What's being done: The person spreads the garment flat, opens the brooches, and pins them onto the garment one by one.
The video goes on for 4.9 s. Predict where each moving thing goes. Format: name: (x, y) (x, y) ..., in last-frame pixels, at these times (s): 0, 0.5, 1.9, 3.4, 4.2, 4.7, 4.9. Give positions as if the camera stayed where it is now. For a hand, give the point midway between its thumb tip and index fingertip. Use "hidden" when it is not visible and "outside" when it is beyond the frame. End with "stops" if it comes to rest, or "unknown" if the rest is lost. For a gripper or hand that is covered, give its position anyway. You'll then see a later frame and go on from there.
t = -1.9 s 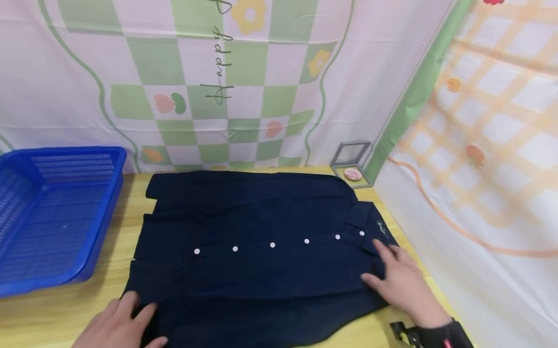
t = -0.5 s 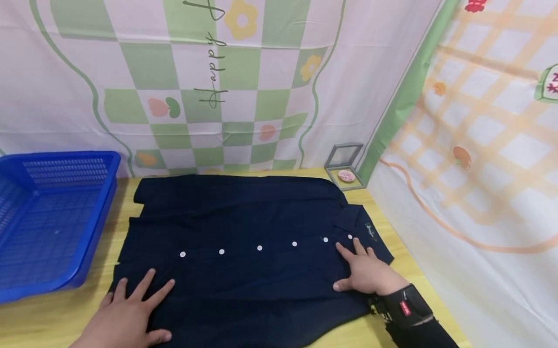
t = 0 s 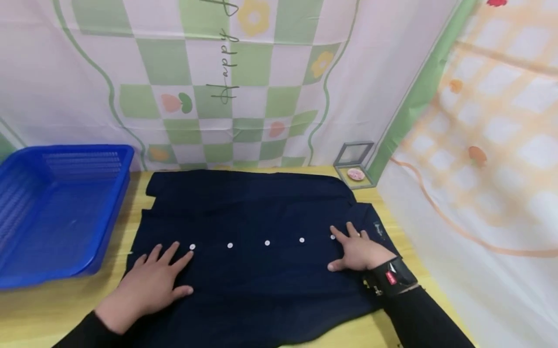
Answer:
left hand: (205, 273) (159, 287) (149, 257) (192, 326) (191, 222) (183, 231) (184, 231)
right hand: (343, 245) (340, 245) (339, 246) (356, 278) (330, 210) (315, 214) (312, 216)

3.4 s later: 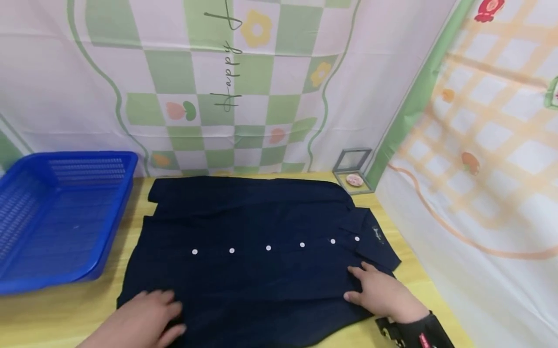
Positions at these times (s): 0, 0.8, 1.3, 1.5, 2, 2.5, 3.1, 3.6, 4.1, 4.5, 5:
left hand: (194, 329) (194, 226) (186, 235) (187, 235) unknown
right hand: (356, 282) (330, 214) (315, 218) (313, 220) (313, 228) (316, 223) (317, 223) (339, 205) (371, 189) (361, 183) (367, 175)

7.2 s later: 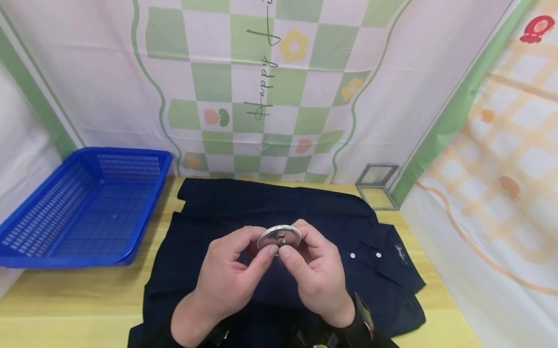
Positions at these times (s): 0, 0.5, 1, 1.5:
round pink brooch: (279, 238) (276, 238) (277, 236) (291, 229)
left hand: (288, 244) (285, 237) (286, 235) (297, 228)
right hand: (291, 248) (289, 241) (289, 250) (315, 220)

